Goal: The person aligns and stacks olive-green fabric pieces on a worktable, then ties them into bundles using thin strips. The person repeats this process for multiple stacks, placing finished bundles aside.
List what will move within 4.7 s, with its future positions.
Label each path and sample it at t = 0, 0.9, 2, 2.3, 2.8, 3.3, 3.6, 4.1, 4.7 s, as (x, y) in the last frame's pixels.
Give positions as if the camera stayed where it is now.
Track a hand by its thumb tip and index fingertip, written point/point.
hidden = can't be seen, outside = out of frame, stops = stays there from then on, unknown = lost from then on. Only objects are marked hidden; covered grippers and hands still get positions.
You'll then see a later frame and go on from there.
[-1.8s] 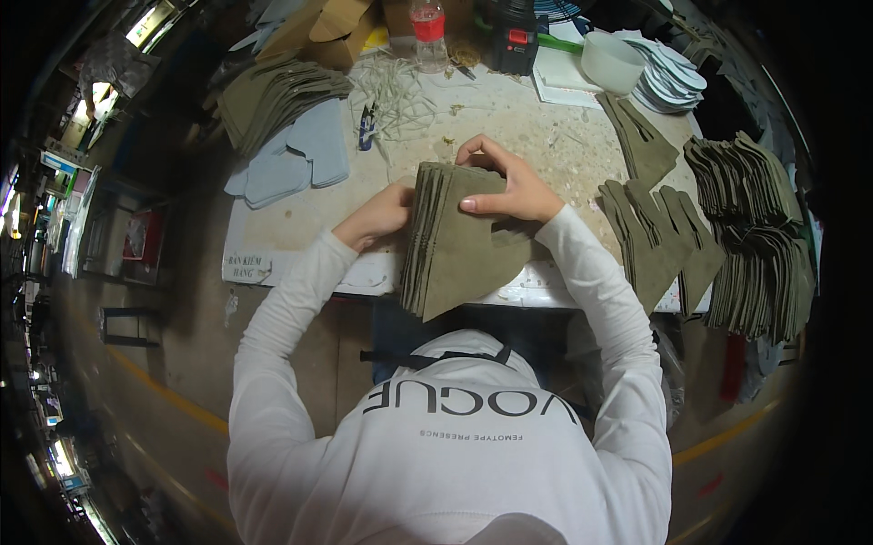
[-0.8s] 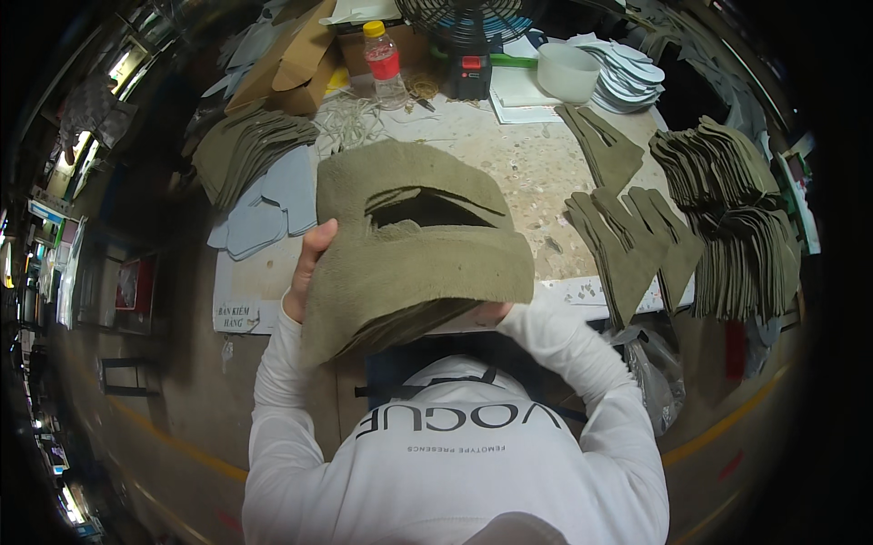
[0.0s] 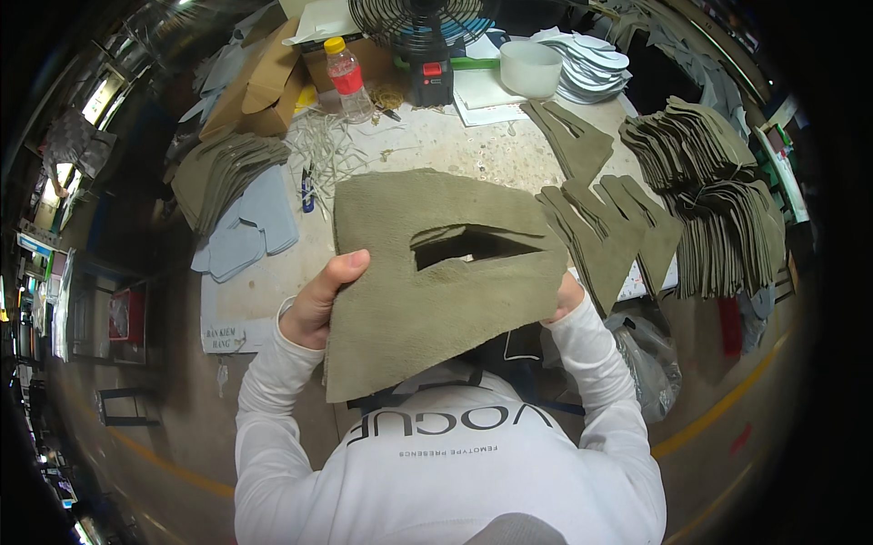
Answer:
stack of olive glove-shaped fabric pieces: (436, 279) (416, 269) (346, 276) stops
thin pale tying strip: hidden hidden hidden hidden (319, 290) (315, 282) (358, 259) (358, 268) (362, 269)
left hand: (357, 250)/(403, 239) (394, 250)/(407, 250) (347, 312)/(354, 309) (302, 323)/(305, 318) (311, 293)/(308, 288) (307, 284)/(302, 277) (300, 254)/(298, 257) (288, 280)/(289, 283) (301, 281)/(307, 282)
right hand: (529, 264)/(501, 246) (470, 250)/(454, 237) (450, 234)/(477, 237) (339, 272)/(365, 263) (324, 319)/(335, 311) (329, 305)/(331, 298) (333, 316)/(337, 306) (340, 324)/(330, 311) (321, 327)/(313, 326)

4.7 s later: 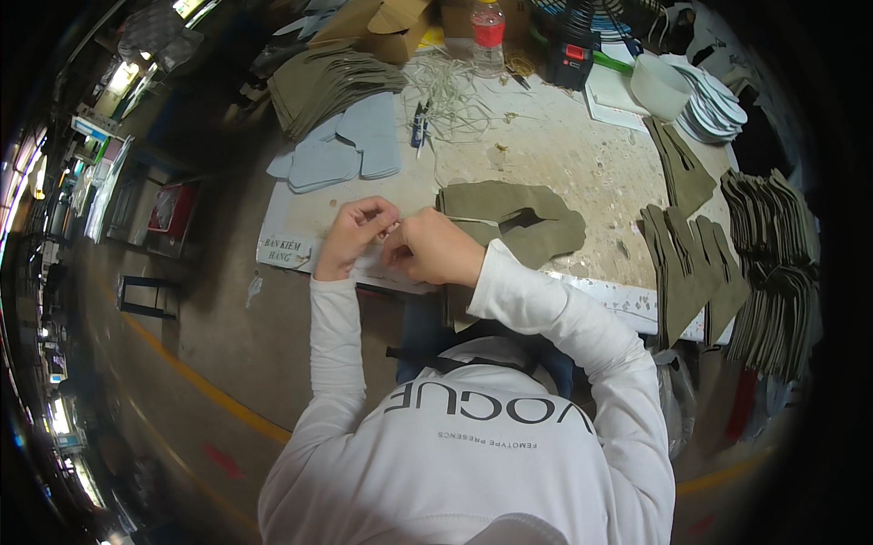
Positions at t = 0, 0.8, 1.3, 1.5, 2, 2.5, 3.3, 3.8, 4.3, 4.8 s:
thin pale tying strip: (461, 221) (453, 220) (444, 230) (441, 234) (449, 228) (441, 222) (432, 232) (433, 232) (433, 220) (438, 234)
left hand: (393, 214)/(396, 217) (439, 227)/(443, 241) (428, 238)/(425, 242) (416, 227)/(421, 247) (419, 233)/(420, 252) (430, 236)/(434, 238) (422, 238)/(423, 235) (423, 241)/(428, 248) (420, 234)/(431, 238) (416, 238)/(414, 250)
right hand: (401, 267)/(393, 264) (468, 240)/(462, 231) (441, 233)/(448, 238) (446, 195)/(450, 212) (458, 197)/(464, 211) (439, 197)/(431, 200) (440, 239)/(447, 235) (448, 236)/(456, 230) (441, 245)/(452, 236) (451, 231)/(459, 230)

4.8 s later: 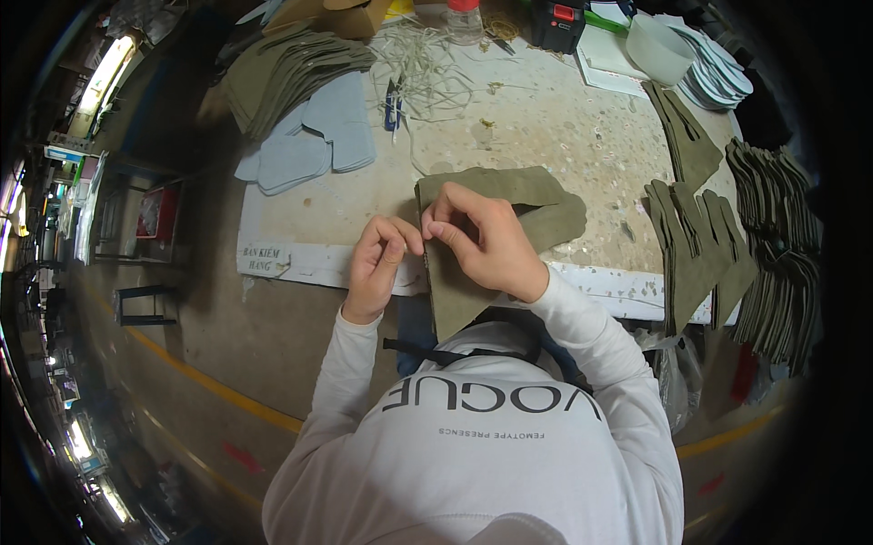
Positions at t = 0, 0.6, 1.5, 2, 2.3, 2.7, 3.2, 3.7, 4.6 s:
stack of olive glove-shaped fabric pieces: (507, 221) (507, 221) (558, 242) (569, 207) (648, 252) (752, 255) hidden hidden hidden
thin pale tying strip: (421, 238) (450, 232) (518, 234) (599, 179) (682, 270) (766, 289) hidden hidden hidden
left hand: (399, 238)/(399, 249) (385, 291)/(420, 296) (498, 303)/(500, 215) (541, 263)/(496, 172) (612, 307)/(636, 293) (619, 333)/(646, 309) (598, 303)/(606, 290) (596, 303)/(604, 290) (591, 299)/(600, 288)
right hand: (436, 228)/(446, 226) (447, 321)/(443, 287) (565, 305)/(557, 230) (680, 223)/(688, 171) (712, 225)/(666, 186) (779, 231)/(804, 172) unknown

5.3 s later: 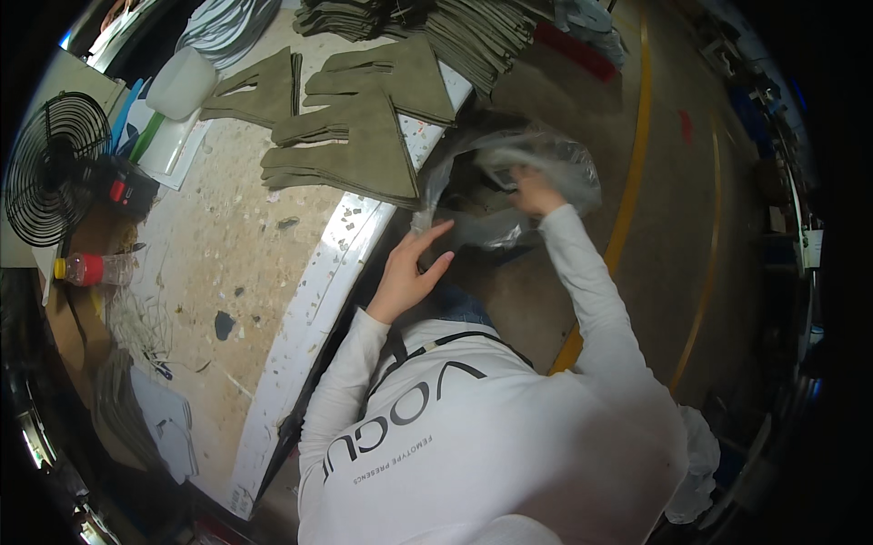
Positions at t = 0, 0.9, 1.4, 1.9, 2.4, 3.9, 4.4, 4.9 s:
clear plastic bag: (511, 188) (528, 189) (516, 197) (477, 207) (526, 194) (530, 181) (514, 171) (494, 194)
tied bundle of small olive fabric pieces: hidden hidden hidden (568, 174) (239, 252) (247, 240) stops
tied bundle of olive glove-shaped pieces: hidden hidden hidden hidden (282, 357) (293, 306) stops
thin whitish tying strip: hidden hidden hidden (599, 183) (249, 249) (245, 228) stops
left hand: (450, 261)/(443, 214) (445, 249)/(431, 193) (441, 238)/(424, 178) (444, 237)/(447, 211) (410, 248)/(414, 235) (393, 244)/(396, 116) (324, 227)/(344, 112) (315, 328)/(318, 152)
right hand: (508, 194)/(513, 170) (428, 194)/(460, 164) (422, 208)/(448, 175) (616, 177)/(574, 132) (287, 220)/(254, 183) (437, 180)/(442, 153) (490, 193)/(505, 167) (568, 172)/(589, 155)

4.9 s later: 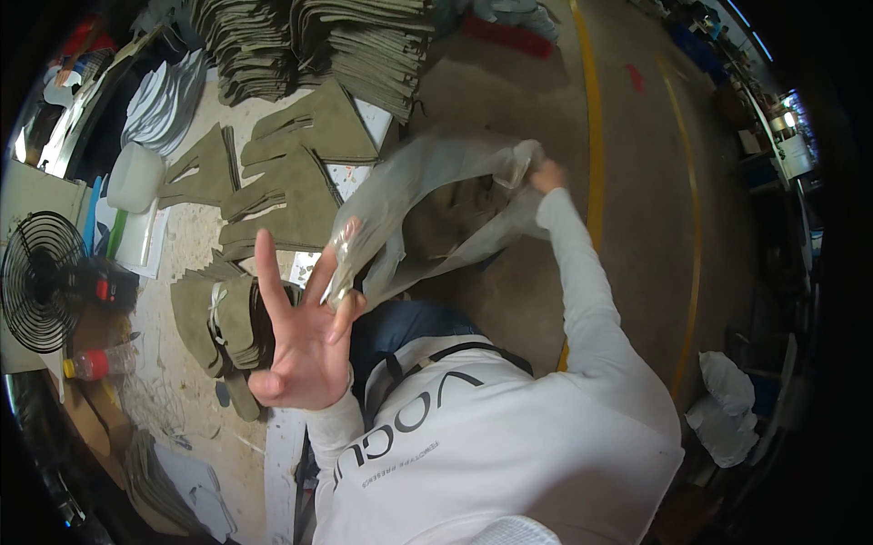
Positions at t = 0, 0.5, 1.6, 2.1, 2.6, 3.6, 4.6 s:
clear plastic bag: (443, 211) (419, 200) (456, 183) (439, 192) (443, 193) (367, 318) (367, 318)
thin whitish tying strip: (216, 311) (216, 311) (216, 311) (216, 311) (216, 311) (216, 311) (214, 368)
left hand: (274, 391)/(251, 232) (258, 347)/(245, 214) (305, 392)/(310, 214) (289, 364)/(288, 206) (312, 347)/(357, 216) (297, 470)/(288, 412) (223, 384)/(214, 386)
right hand: (519, 164)/(536, 141) (528, 100)/(529, 124) (407, 251)/(396, 217) (445, 200)/(461, 156) (499, 183)/(513, 166) (431, 253)/(413, 253) (211, 353)/(203, 341)

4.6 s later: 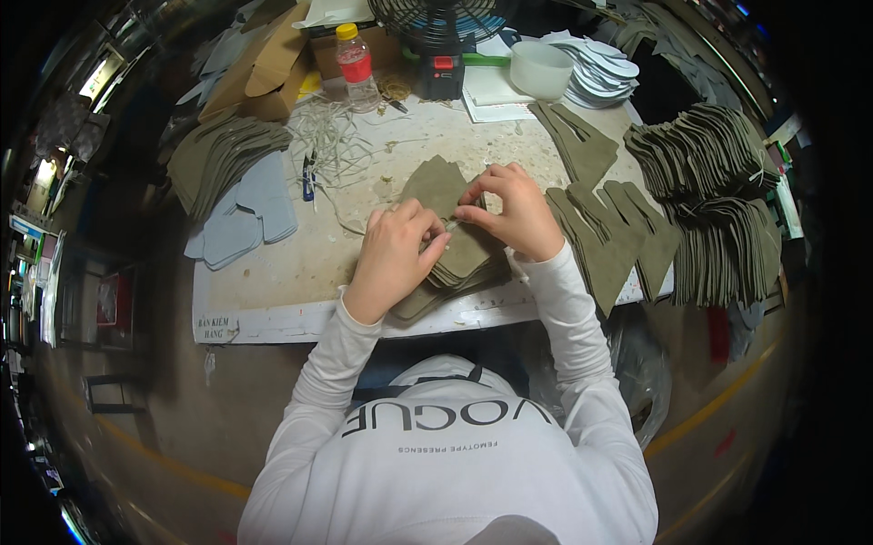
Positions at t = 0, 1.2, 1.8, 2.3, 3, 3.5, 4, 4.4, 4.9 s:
tied bundle of small olive fabric pieces: (447, 218) (447, 218) (447, 218) (447, 218) (447, 218) (447, 218) (440, 222) (440, 157) (400, 184)
thin whitish tying strip: (450, 221) (455, 213) (463, 218) (459, 220) (480, 215) (475, 108) hidden hidden hidden
thin cream knotted strip: hidden hidden hidden hidden hidden hidden hidden (461, 189) (414, 156)
left hand: (443, 236)/(436, 227) (447, 205)/(447, 196) (452, 210)/(446, 206) (454, 208)/(453, 195) (465, 227)/(459, 213) (452, 175)/(470, 175) (356, 126)/(352, 102) (321, 140)/(411, 141) (390, 196)/(402, 182)
right hand: (465, 214)/(472, 202) (459, 225)/(461, 218) (491, 206)/(476, 213) (469, 223)/(471, 216) (501, 193)/(511, 224) (535, 62)/(525, 82) (471, 259)/(451, 220) (491, 117)/(472, 122) (445, 142)/(442, 118)

